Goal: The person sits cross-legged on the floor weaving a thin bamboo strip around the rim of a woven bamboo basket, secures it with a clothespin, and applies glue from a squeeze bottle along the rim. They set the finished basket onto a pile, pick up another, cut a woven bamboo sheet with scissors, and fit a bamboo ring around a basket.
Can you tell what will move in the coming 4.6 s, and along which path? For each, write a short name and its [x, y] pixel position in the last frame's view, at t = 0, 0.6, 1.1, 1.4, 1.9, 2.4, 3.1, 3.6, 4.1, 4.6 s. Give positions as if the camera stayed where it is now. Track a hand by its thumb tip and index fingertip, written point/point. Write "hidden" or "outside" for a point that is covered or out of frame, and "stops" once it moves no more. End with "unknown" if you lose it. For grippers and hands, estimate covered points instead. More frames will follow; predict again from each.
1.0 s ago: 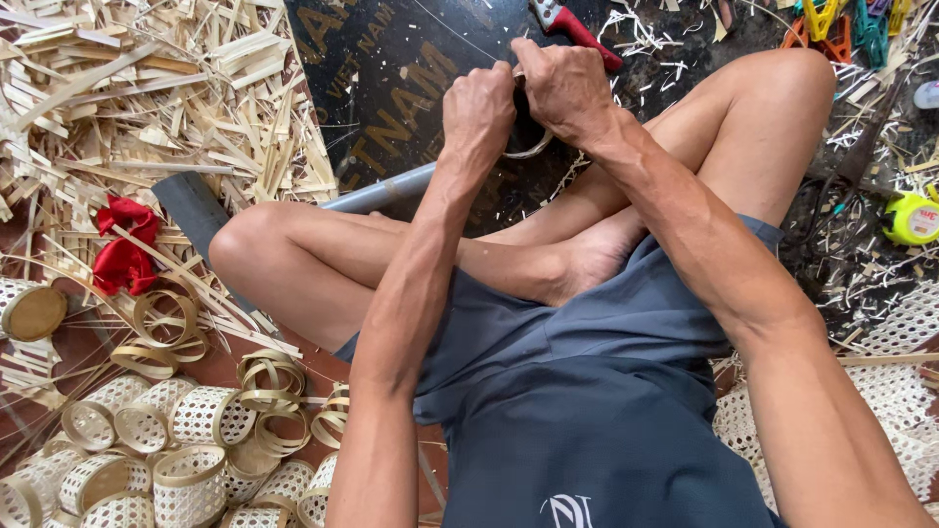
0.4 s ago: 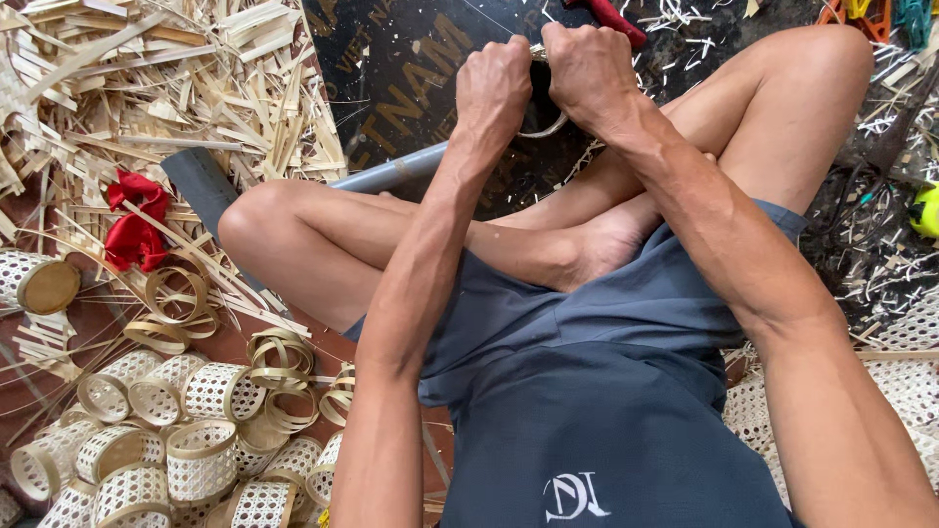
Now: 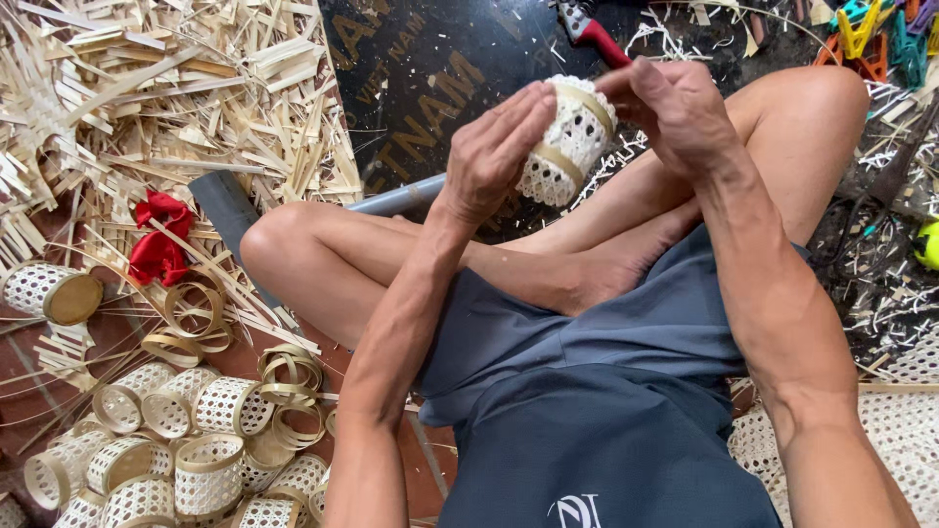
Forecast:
small woven bamboo basket: [566, 139] [563, 186] [582, 159] [554, 162] [560, 175] [562, 178] [564, 183] [564, 189] [566, 184] [559, 178]
left hand: [533, 125]/[548, 98] [544, 187]/[550, 151] [521, 130]/[516, 102] [531, 139]/[530, 135] [532, 154]/[533, 150] [532, 159]/[533, 144] [533, 195]/[522, 164] [546, 217]/[528, 168] [543, 203]/[516, 162] [523, 156]/[530, 138]
right hand: [634, 72]/[604, 84] [619, 155]/[618, 131] [607, 121]/[606, 114] [571, 124]/[567, 124] [566, 137]/[563, 132] [560, 146]/[557, 142] [599, 167]/[599, 143] [595, 212]/[590, 162] [621, 171]/[609, 154] [569, 143]/[572, 145]

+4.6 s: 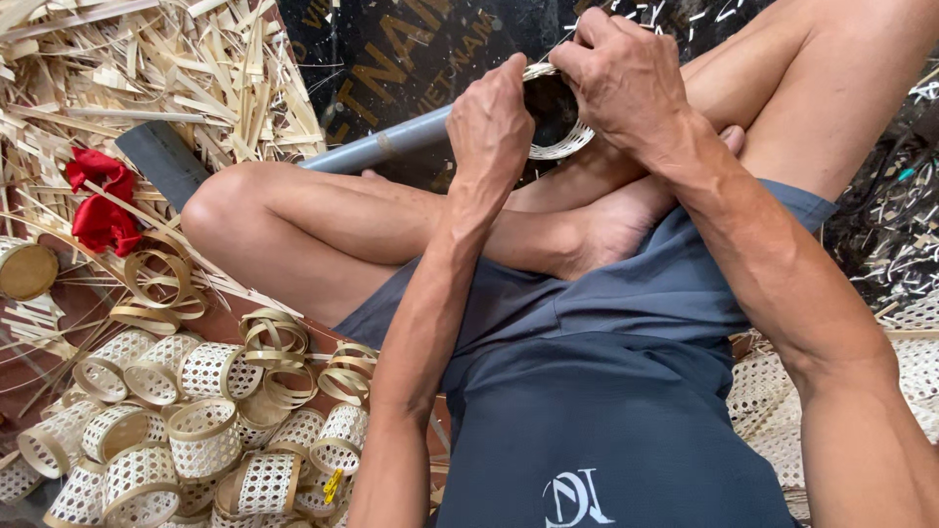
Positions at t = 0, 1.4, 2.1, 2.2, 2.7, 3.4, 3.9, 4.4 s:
small woven bamboo basket: [553, 113] [554, 115] [559, 96] [554, 81] [555, 70] [549, 78] [544, 44] [544, 44]
thin light gray plastic pipe: [387, 144] [387, 144] [387, 144] [387, 144] [387, 144] [387, 144] [392, 126] [395, 85]
left hand: [510, 85]/[519, 62] [527, 175]/[510, 159] [527, 141]/[509, 134] [523, 116]/[506, 110] [505, 67]/[510, 59] [544, 33]/[545, 30] [408, 87]/[412, 72] [415, 83]/[409, 62]
right hand: [565, 68]/[569, 71] [611, 150]/[621, 129] [613, 115]/[621, 96] [602, 87]/[606, 68] [600, 64]/[603, 52] [668, 39]/[666, 27] outside outside

